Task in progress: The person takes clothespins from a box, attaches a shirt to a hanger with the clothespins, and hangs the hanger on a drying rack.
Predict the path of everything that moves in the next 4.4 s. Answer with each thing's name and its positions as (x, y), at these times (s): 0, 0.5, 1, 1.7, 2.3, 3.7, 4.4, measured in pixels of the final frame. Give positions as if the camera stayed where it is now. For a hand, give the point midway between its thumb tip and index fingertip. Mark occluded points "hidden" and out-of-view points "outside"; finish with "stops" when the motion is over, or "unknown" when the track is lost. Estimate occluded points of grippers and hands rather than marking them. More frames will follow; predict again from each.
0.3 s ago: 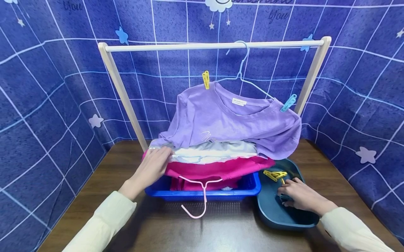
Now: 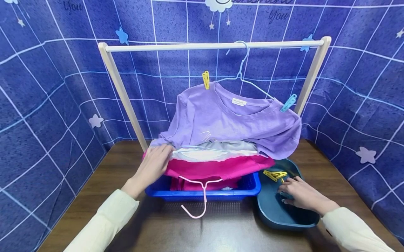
blue clothespin: (285, 196) (285, 188) (284, 178) (274, 155) (256, 145) (242, 144) (241, 142)
left hand: (167, 153) (167, 150) (168, 148) (168, 146) stops
right hand: (277, 198) (277, 190) (275, 179) (266, 156) (254, 147) (241, 143) (241, 143)

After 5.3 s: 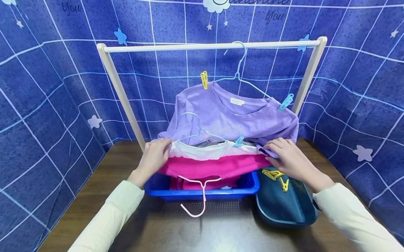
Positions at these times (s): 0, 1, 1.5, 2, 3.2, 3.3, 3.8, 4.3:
right hand: (261, 154) (276, 180) (280, 183) (280, 183) (279, 185) (280, 185) (279, 187) (277, 185)

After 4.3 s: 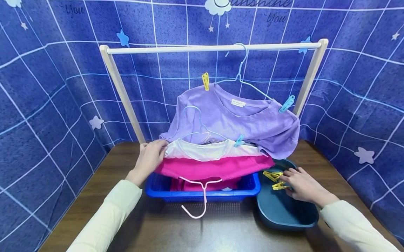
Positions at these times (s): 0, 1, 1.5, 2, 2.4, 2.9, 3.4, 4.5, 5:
white T-shirt on a light blue hanger: (205, 151) (205, 151) (204, 151) (204, 151) (204, 151) (202, 151) (193, 151) (213, 148) (215, 148)
yellow clothespin: (280, 186) (277, 178) (268, 170) (252, 164) (233, 161) (215, 156) (198, 150) hidden hidden
right hand: (278, 186) (274, 179) (263, 170) (247, 165) (226, 161) (208, 157) (192, 152) (166, 139) (164, 137)

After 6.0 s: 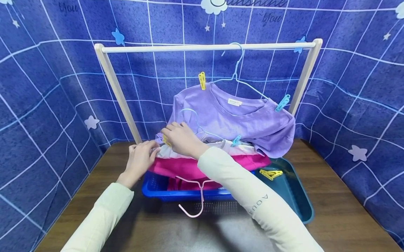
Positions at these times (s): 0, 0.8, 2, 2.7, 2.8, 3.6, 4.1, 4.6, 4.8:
white T-shirt on a light blue hanger: (211, 146) (190, 151) (202, 151) (202, 151) (202, 151) (202, 149) (203, 140) (204, 134) (204, 132)
blue clothespin: (236, 141) (236, 141) (236, 141) (236, 141) (236, 141) (237, 140) (240, 132) (240, 122) (241, 118)
yellow clothespin: (167, 140) (168, 141) (168, 141) (168, 141) (168, 141) (166, 138) (164, 125) (166, 113) (167, 108)
left hand: (154, 149) (154, 149) (154, 149) (154, 149) (154, 149) (151, 144) (150, 133) (152, 122) (153, 117)
right hand: (161, 137) (181, 144) (240, 140) (246, 149) (246, 149) (249, 146) (252, 139) (253, 131) (253, 128)

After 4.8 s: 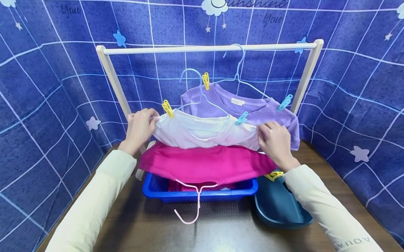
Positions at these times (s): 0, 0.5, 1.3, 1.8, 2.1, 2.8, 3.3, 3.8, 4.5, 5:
white T-shirt on a light blue hanger: (205, 133) (206, 130) (209, 124) (209, 120) (209, 120) (208, 125) stops
blue clothespin: (242, 118) (243, 111) (248, 104) (251, 99) (251, 97) (246, 104) stops
yellow clothespin: (168, 109) (170, 100) (175, 86) (179, 78) (179, 76) (178, 87) stops
left hand: (154, 118) (156, 108) (158, 94) (160, 86) (160, 85) (162, 98) (164, 103) (162, 119) (160, 154) (159, 169)
right hand: (254, 129) (255, 123) (259, 118) (262, 114) (262, 112) (258, 118) (259, 121) (273, 129) (278, 156) (280, 165)

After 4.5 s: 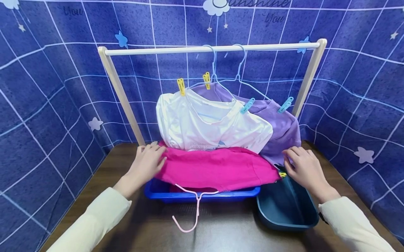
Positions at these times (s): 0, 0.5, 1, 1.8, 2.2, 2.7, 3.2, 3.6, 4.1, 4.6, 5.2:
yellow clothespin: (282, 175) (282, 175) (282, 175) (282, 175) (282, 175) (282, 175) (282, 175) (282, 175) (279, 184) (279, 188) (280, 190)
left hand: (161, 155) (160, 170) (158, 176) (159, 174) (158, 169) (157, 162) (158, 158) (158, 156) (159, 152) (160, 149) (160, 147)
right hand: (280, 157) (283, 166) (283, 172) (281, 177) (280, 176) (280, 180) (279, 181) (280, 181) (278, 186) (276, 188) (274, 192)

